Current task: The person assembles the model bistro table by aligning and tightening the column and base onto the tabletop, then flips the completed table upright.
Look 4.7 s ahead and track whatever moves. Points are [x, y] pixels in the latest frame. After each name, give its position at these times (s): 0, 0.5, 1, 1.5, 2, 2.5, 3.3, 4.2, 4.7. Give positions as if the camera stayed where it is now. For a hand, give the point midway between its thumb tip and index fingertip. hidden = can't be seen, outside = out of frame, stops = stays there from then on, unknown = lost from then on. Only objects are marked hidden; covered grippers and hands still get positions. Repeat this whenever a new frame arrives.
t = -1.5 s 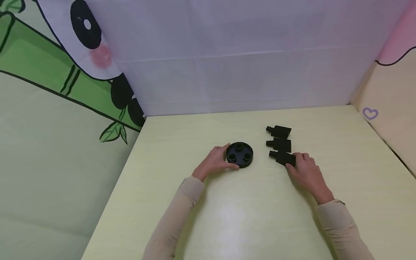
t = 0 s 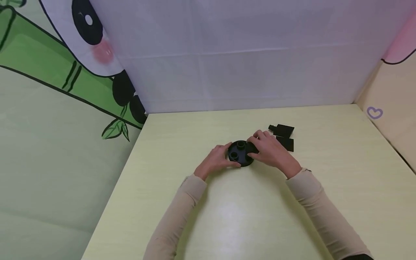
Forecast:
right hand: [243, 149] [250, 149] [248, 149] [245, 146] [244, 146] [245, 145] [247, 143] [242, 139] [245, 139]

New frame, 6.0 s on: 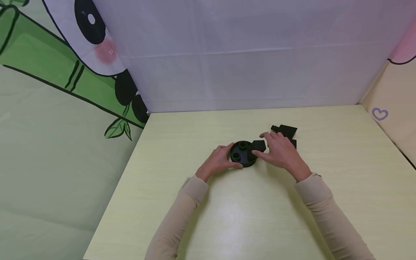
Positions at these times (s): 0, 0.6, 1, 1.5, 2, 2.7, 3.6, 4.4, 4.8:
right hand: [252, 146] [253, 148] [254, 150] [250, 150] [249, 151] [249, 152] [242, 148] [245, 145] [247, 147]

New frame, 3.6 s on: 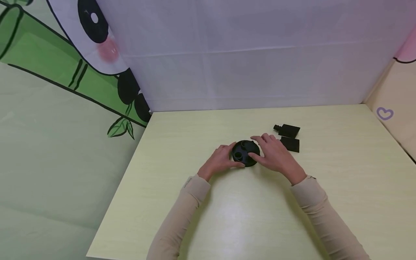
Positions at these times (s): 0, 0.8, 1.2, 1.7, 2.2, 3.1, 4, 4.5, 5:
right hand: [245, 147] [248, 145] [250, 146] [247, 142] [252, 145] [254, 148] [255, 152] [255, 152] [281, 143]

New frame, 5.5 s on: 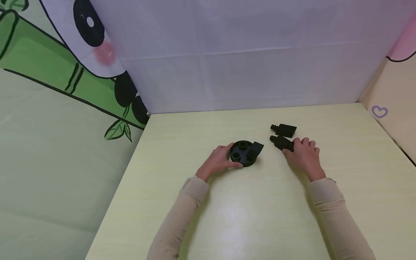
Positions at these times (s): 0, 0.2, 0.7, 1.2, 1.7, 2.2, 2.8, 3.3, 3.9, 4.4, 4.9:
black model table leg with threaded tip: [283, 144] [279, 140] [250, 132] [243, 137] [244, 138] [242, 138] [241, 139] [238, 139] [237, 137] stops
right hand: [283, 147] [278, 141] [250, 130] [240, 134] [242, 134] [239, 135] [238, 139] [237, 138] [232, 136] stops

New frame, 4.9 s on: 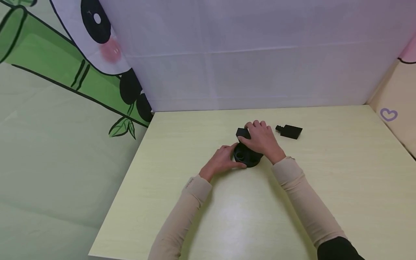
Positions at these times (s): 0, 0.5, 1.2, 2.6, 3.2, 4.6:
black model table leg with threaded tip: [243, 135] [245, 134] [246, 135] [249, 139] [250, 140] [245, 141]
right hand: [238, 133] [241, 133] [240, 131] [246, 137] [246, 141] [240, 140]

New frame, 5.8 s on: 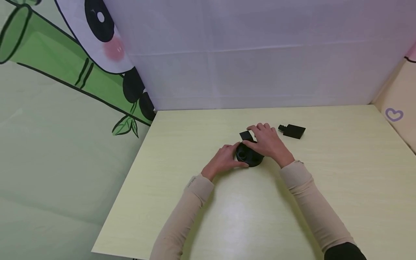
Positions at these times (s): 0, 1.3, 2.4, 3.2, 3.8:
right hand: [240, 136] [243, 135] [243, 130] [244, 131] [264, 124]

